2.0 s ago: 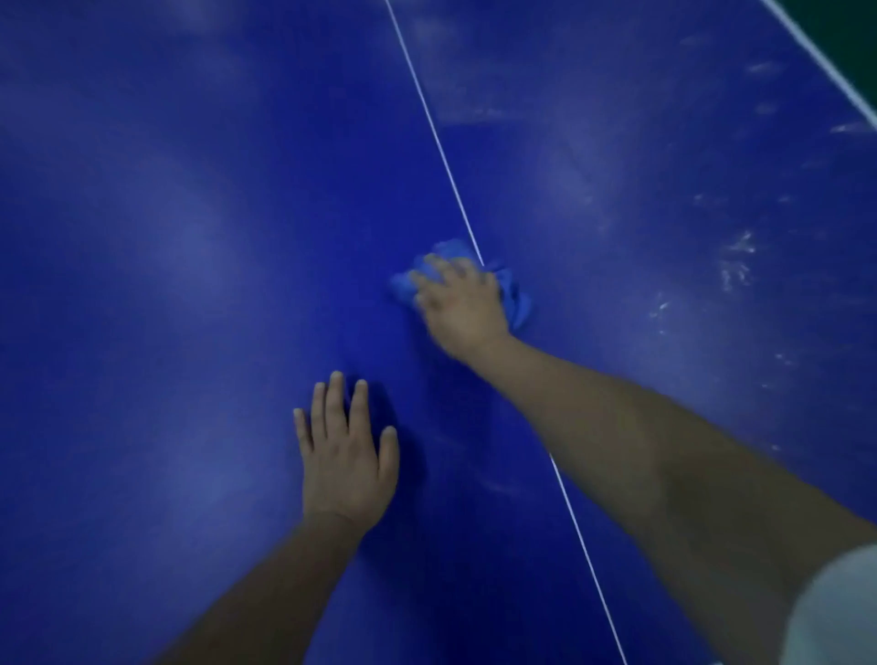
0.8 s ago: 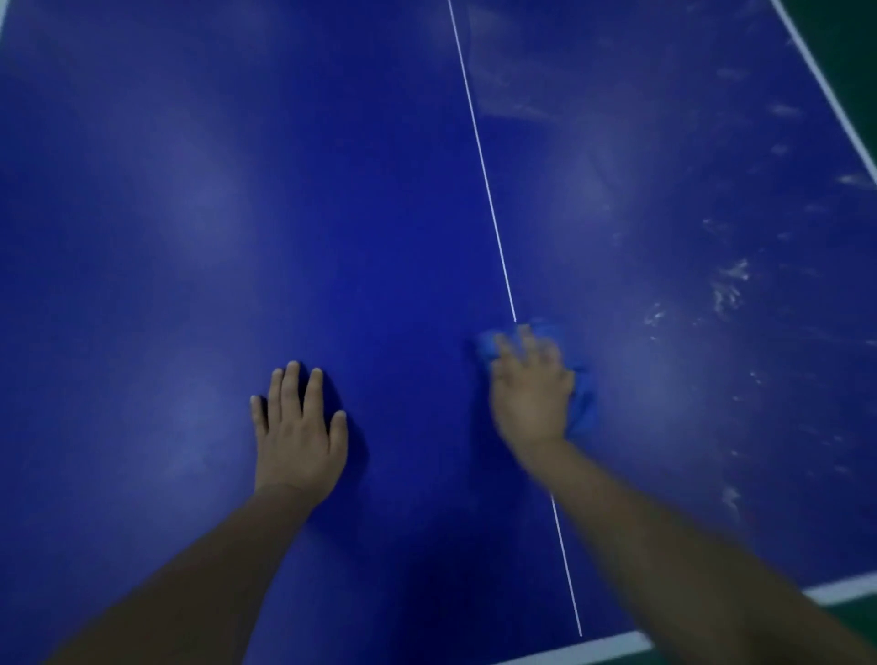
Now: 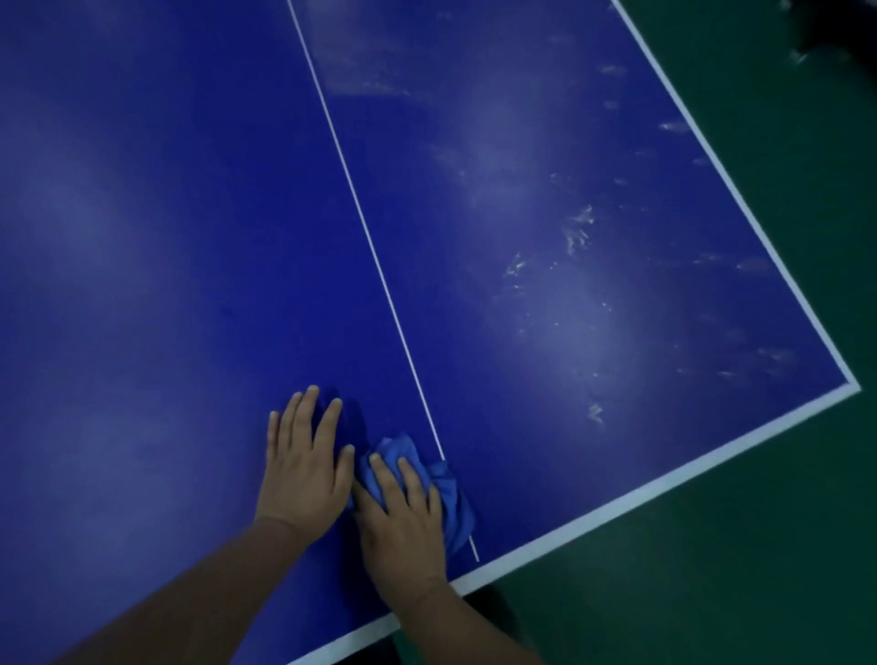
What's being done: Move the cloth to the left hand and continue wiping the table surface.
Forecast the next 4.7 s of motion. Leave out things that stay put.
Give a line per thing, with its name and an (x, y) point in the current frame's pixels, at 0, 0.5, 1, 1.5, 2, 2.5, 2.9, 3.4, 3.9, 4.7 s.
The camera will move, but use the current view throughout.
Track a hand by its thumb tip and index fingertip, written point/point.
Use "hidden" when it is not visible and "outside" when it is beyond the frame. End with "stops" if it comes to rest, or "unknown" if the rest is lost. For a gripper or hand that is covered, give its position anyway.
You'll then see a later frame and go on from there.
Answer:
blue cloth: (415, 494) (607, 428) (645, 381) (568, 384) (448, 460) (487, 463) (617, 397) (547, 468) (549, 499) (532, 387)
left hand: (345, 444)/(329, 406) (441, 471)/(422, 430) (488, 487)/(449, 451) (436, 517)/(401, 484) (349, 522)/(317, 489) (375, 464)/(350, 427) (401, 449)/(383, 413) (409, 470)/(392, 431) (426, 479)/(410, 437) (406, 480)/(387, 438)
right hand: (352, 523)/(345, 478) (577, 418)/(572, 398) (613, 381)/(610, 354) (538, 397)/(528, 374) (424, 493)/(402, 472) (513, 444)/(520, 427) (624, 403)/(627, 390) (576, 450)/(614, 421) (551, 515)/(550, 512) (515, 379)/(509, 360)

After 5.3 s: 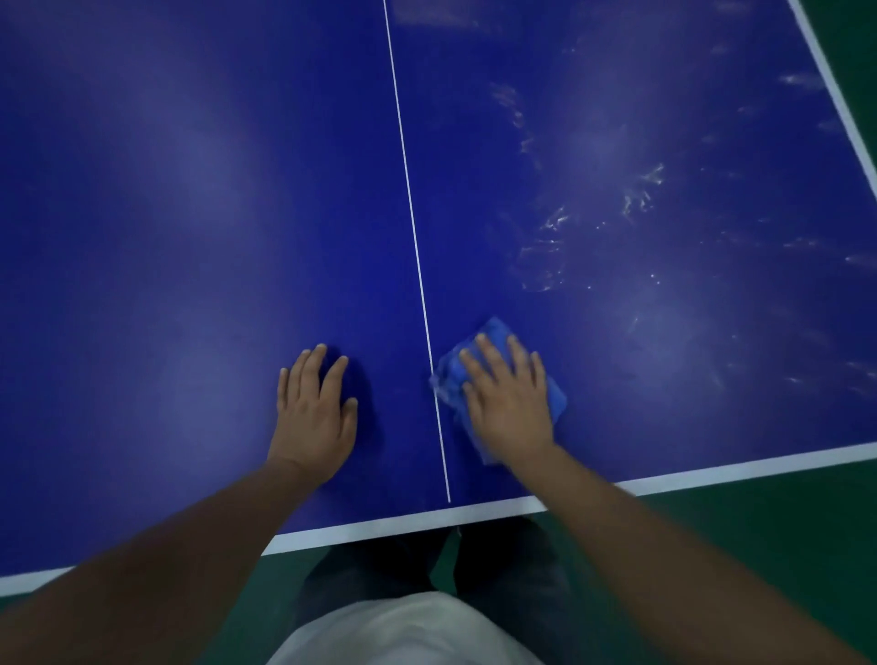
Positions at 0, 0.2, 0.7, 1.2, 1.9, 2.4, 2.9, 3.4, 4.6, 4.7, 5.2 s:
blue cloth: (499, 388) (421, 439) (421, 343) (454, 383) (566, 394) (667, 393) (745, 393) (853, 377) outside outside (617, 441)
left hand: (346, 398)/(337, 366) (335, 404)/(325, 374) (303, 409)/(289, 378) (271, 423)/(256, 398) (438, 409)/(429, 372) (465, 419)/(455, 377) (573, 439)/(552, 396) (720, 431)/(674, 392) (773, 422)/(732, 381) (758, 421)/(715, 381) (561, 429)/(512, 405)
right hand: (471, 385)/(471, 356) (380, 441)/(387, 399) (378, 344)/(383, 310) (419, 384)/(419, 350) (546, 374)/(556, 348) (647, 370)/(660, 350) (723, 376)/(719, 356) (835, 359)/(822, 340) outside outside (597, 470)/(574, 435)

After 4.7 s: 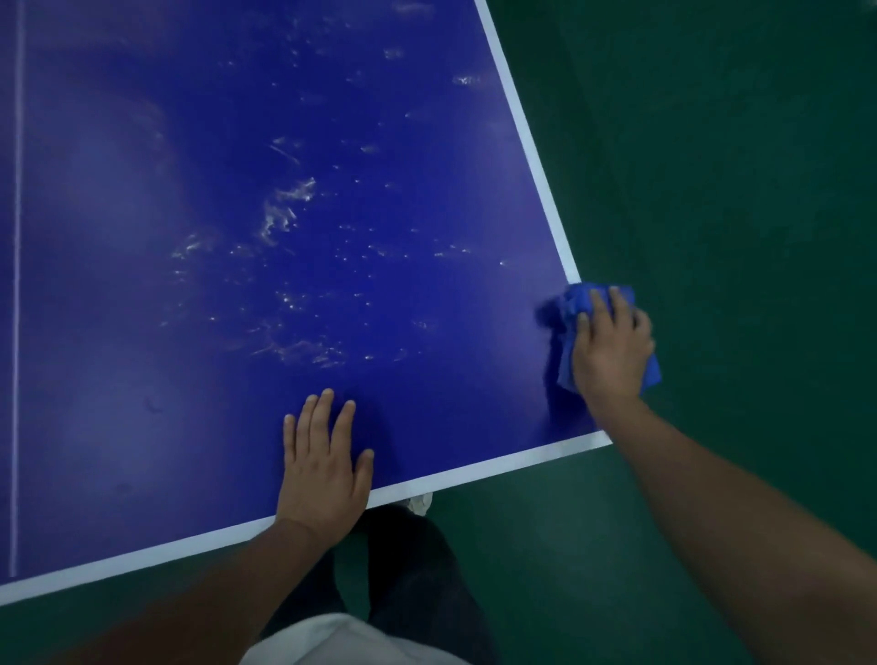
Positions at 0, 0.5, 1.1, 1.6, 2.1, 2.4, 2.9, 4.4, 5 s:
blue cloth: (607, 339) (236, 482) (159, 446) (216, 302) (196, 250) (111, 340) (284, 266) (313, 387) (483, 315)
left hand: (365, 448)/(344, 406) (130, 482)/(106, 457) (37, 431)/(30, 402) (3, 374)/outside (4, 359)/(1, 328) (23, 363)/(15, 330) (11, 358)/(0, 324) (228, 415)/(218, 385) (369, 371)/(346, 342)
right hand: (582, 318)/(591, 306) (188, 521)/(187, 481) (118, 474)/(122, 439) (180, 297)/(199, 277) (160, 243)/(178, 224) (74, 348)/(81, 321) (256, 249)/(278, 232) (266, 395)/(275, 363) (469, 306)/(459, 281)

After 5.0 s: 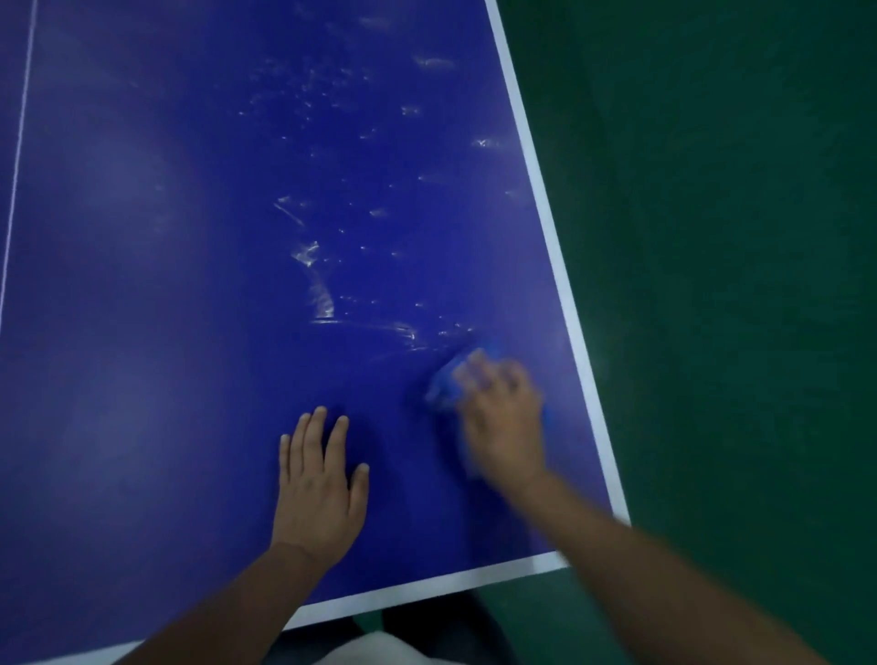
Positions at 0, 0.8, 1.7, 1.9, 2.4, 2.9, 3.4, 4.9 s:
blue cloth: (486, 409) (294, 501) (324, 280) (253, 328) (200, 199) (147, 144) (113, 136) (380, 238)
left hand: (360, 463)/(339, 423) (191, 517)/(159, 492) (107, 380)/(100, 344) (57, 315)/(41, 279) (20, 257)/(2, 215) (26, 260)/(3, 220) (30, 261)/(7, 222) (81, 328)/(61, 288)
right hand: (471, 399)/(463, 369) (256, 546)/(236, 506) (295, 267)/(301, 249) (225, 328)/(230, 301) (162, 189)/(181, 175) (103, 133)/(120, 121) (72, 127)/(81, 114) (357, 217)/(373, 205)

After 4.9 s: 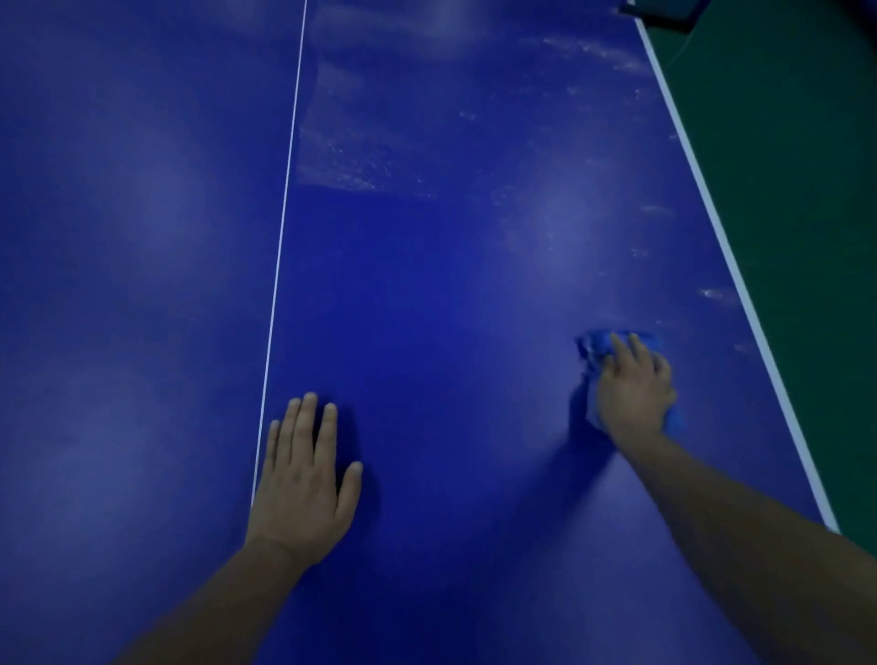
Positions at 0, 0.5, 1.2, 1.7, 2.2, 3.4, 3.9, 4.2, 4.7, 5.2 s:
blue cloth: (629, 383) (577, 445) (720, 475) (695, 576) (790, 518) outside (796, 624) (769, 481) (693, 572) outside
left hand: (352, 460)/(324, 407) (433, 530)/(407, 474) (551, 560)/(520, 502) (615, 618)/(550, 575) (700, 578)/(642, 533) outside outside outside outside outside
right hand: (610, 359)/(613, 344) (549, 432)/(544, 408) (697, 467)/(684, 439) (680, 615)/(648, 575) (772, 516)/(747, 488) outside/(753, 664) (785, 661)/(738, 625) (765, 510)/(724, 488) (696, 625)/(650, 613) outside

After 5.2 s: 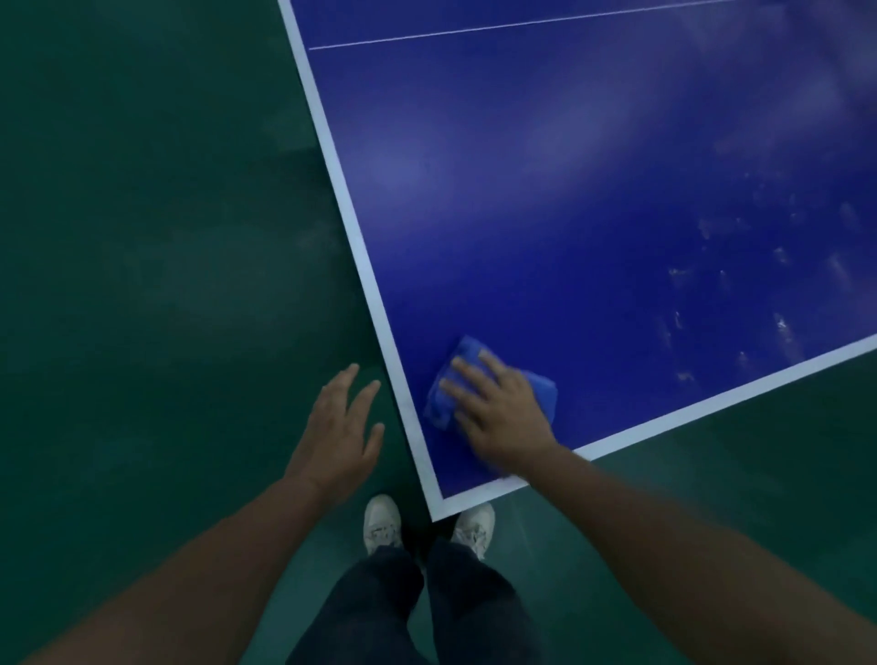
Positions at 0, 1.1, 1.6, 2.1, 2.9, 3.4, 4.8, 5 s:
blue cloth: (489, 400) (586, 332) (633, 359) (584, 367) (672, 344) (622, 359) (799, 334) outside
left hand: (383, 422)/(369, 385) (435, 435)/(410, 398) (477, 422)/(450, 391) (544, 409)/(518, 377) (564, 404)/(543, 368) (582, 379)/(564, 342) (669, 350)/(634, 316) (716, 349)/(676, 314)
right hand: (459, 413)/(448, 384) (556, 324)/(548, 302) (610, 369)/(591, 347) (557, 391)/(539, 356) (646, 354)/(635, 325) (589, 377)/(573, 345) (780, 325)/(762, 314) outside

